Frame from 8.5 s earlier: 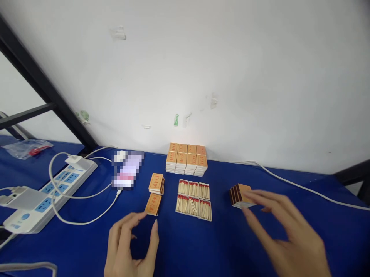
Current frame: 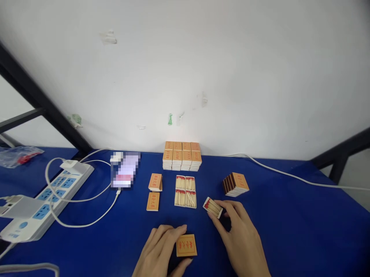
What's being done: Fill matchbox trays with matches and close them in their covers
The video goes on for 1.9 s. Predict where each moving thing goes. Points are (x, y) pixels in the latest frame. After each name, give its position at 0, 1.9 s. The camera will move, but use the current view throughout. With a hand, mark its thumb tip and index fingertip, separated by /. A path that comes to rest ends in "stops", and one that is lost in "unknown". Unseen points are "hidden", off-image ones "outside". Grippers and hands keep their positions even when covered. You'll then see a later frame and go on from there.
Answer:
matchbox tray with matches: (213, 207) (200, 244)
left hand: (186, 252)/(186, 227) (185, 259)/(172, 220)
right hand: (212, 209)/(214, 203) outside/(192, 242)

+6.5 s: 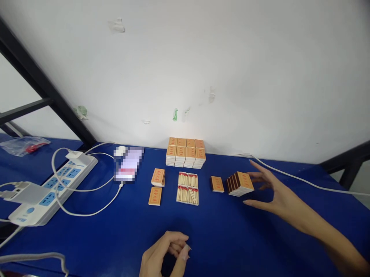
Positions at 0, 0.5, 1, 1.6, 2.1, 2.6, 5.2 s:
orange matchbox cover: (155, 196) (155, 196) (155, 196) (155, 196) (156, 204) (161, 226) (207, 236)
matchbox tray with matches: (193, 196) (193, 196) (193, 196) (193, 196) (199, 203) (204, 213) hidden
right hand: (244, 195)/(251, 160) (230, 189)/(231, 161) (241, 193)/(252, 161) (205, 206)/(196, 204) (211, 211)/(202, 211) (211, 220)/(211, 202) (205, 249)/(193, 209)

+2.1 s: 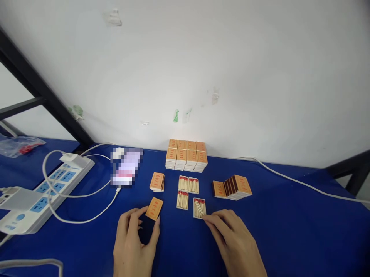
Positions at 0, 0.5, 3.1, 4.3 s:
orange matchbox cover: (154, 209) (160, 233) (209, 248) (221, 187)
matchbox tray with matches: (199, 209) (205, 219) hidden hidden
left hand: (157, 217)/(149, 209) (165, 236)/(160, 220) unknown
right hand: (213, 219)/(203, 218) (213, 229)/(213, 208) (207, 264)/(194, 219) (217, 188)/(212, 183)

